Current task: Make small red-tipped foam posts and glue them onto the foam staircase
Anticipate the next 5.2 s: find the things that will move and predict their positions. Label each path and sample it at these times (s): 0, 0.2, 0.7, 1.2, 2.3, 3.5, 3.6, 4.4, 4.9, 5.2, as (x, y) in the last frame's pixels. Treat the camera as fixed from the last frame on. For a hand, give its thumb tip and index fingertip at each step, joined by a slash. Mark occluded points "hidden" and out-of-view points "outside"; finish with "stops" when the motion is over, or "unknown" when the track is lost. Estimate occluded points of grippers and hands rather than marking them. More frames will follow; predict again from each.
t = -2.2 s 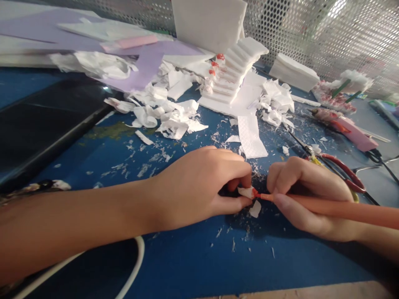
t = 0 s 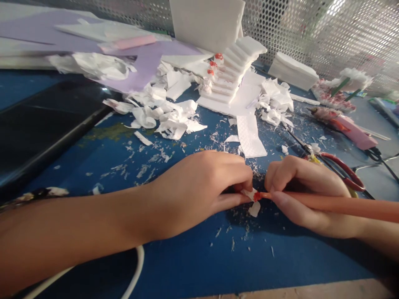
orange marker pen: (340, 204) (340, 199) (340, 198) (345, 199) (269, 175) stops
small red-tipped white post: (252, 195) (252, 196) (252, 196) (253, 195) (245, 171) (237, 115) (237, 117) (243, 102) (243, 103) (241, 111)
pink hot glue gun: (345, 126) (345, 126) (345, 126) (345, 126) (345, 126) (362, 72) (363, 68) (317, 72) (315, 73) (328, 67)
left hand: (248, 197)/(243, 199) (247, 198)/(242, 202) (248, 197)/(241, 201) (244, 196)/(239, 198) (253, 176)/(254, 172) (237, 111)/(238, 112) (235, 116)/(237, 111) (243, 98)/(240, 108) (242, 101)/(239, 108) (237, 112)/(237, 113)
right hand: (270, 199)/(282, 198) (273, 196)/(287, 198) (270, 195)/(284, 197) (271, 193)/(283, 195) (290, 132)/(278, 133) unknown

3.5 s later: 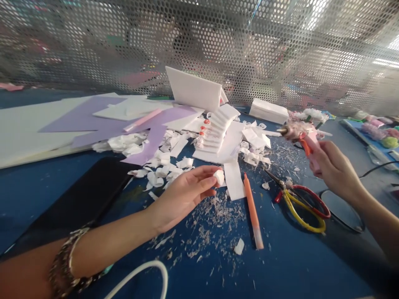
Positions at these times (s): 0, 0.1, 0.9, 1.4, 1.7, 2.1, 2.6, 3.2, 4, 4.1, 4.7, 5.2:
small red-tipped white post: (219, 177) (219, 177) (218, 177) (219, 178) (219, 179) (215, 174) (193, 128) (207, 114) hidden hidden hidden hidden
pink hot glue gun: (295, 143) (293, 141) (263, 152) (263, 150) (270, 146) (305, 142) (316, 156) (297, 151) stops
left hand: (218, 177)/(220, 172) (217, 179)/(220, 171) (217, 178)/(218, 178) (217, 179)/(217, 180) (217, 180)/(217, 180) (215, 173)/(215, 175) (190, 133)/(190, 128) (208, 116)/(209, 114) (212, 119)/(212, 119) stops

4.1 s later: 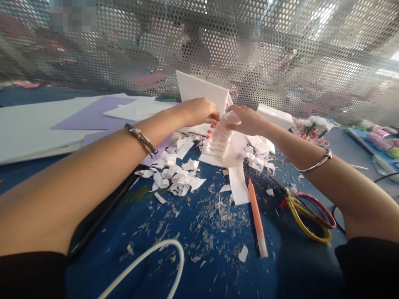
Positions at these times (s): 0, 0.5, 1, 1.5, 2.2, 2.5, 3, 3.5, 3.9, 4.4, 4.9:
small red-tipped white post: hidden hidden hidden (216, 112) (205, 121) (202, 124) (199, 125) (200, 124) (213, 120) stops
white foam staircase: (222, 139) (222, 138) (221, 139) (221, 141) (217, 138) (214, 140) (213, 140) (214, 140) (222, 137) stops
left hand: (218, 123)/(218, 124) (217, 122)/(218, 124) (218, 123)/(217, 125) (214, 109)/(217, 111) (201, 119)/(205, 112) (202, 124)/(205, 115) (198, 120)/(207, 117) (195, 118)/(204, 116) (164, 96)/(163, 101) (187, 123)/(183, 131) (197, 143)/(186, 154)
right hand: (227, 127)/(226, 112) (228, 128)/(226, 111) (228, 128)/(227, 111) (227, 128)/(223, 113) (224, 128)/(217, 100) (223, 128)/(213, 100) (220, 129)/(209, 101) (219, 128)/(209, 102) (226, 125)/(221, 109) (227, 126)/(222, 111) (262, 148)/(254, 136)

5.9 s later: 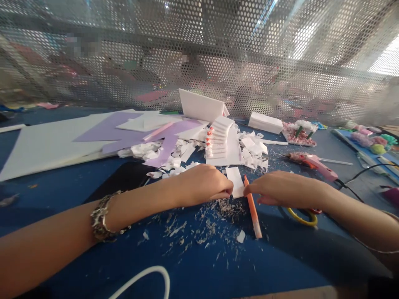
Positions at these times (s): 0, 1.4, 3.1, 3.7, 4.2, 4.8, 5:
orange marker pen: (252, 207) (256, 191) (248, 175) stops
white paper strip: (236, 182) (241, 180) (225, 149) (228, 179) stops
left hand: (229, 195)/(224, 197) (238, 162)/(235, 166) (215, 179)/(217, 177) (216, 204)/(214, 205) (215, 209)/(211, 211) (213, 203)/(207, 209) (210, 202)/(208, 204)
right hand: (258, 200)/(247, 198) (266, 173)/(256, 172) (235, 180)/(227, 183) (224, 206)/(224, 206) (222, 206)/(224, 210) (221, 202)/(227, 206) (222, 200)/(227, 201)

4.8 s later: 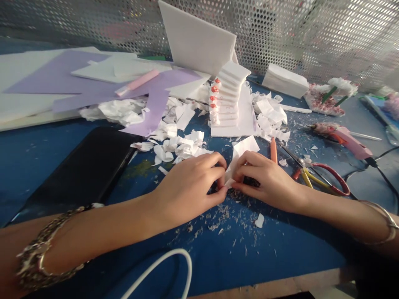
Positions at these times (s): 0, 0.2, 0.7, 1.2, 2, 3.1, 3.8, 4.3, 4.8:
left hand: (224, 183)/(217, 189) (221, 182)/(218, 184) (224, 191)/(225, 177) (226, 197)/(224, 183) (220, 197)/(230, 196) (220, 209)/(234, 193) (228, 203)/(225, 193) (226, 196)/(225, 189) (227, 185)/(224, 187)
right hand: (235, 182)/(241, 186) (236, 179)/(241, 181) (237, 186)/(233, 179) (241, 186)/(232, 182) (234, 186)/(237, 185) (236, 185)/(235, 186) (236, 192)/(234, 190) stops

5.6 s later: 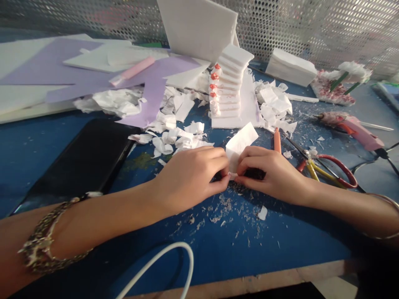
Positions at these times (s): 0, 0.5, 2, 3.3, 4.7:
white paper strip: (239, 145) (240, 142) (240, 141) (254, 125) (282, 98)
left hand: (225, 173)/(220, 177) (225, 172)/(225, 174) (228, 173)/(228, 174) (244, 155)/(234, 157) (251, 61)/(246, 95)
right hand: (238, 177)/(242, 180) (237, 173)/(244, 175) (239, 176)/(241, 178) (249, 156)/(246, 156) unknown

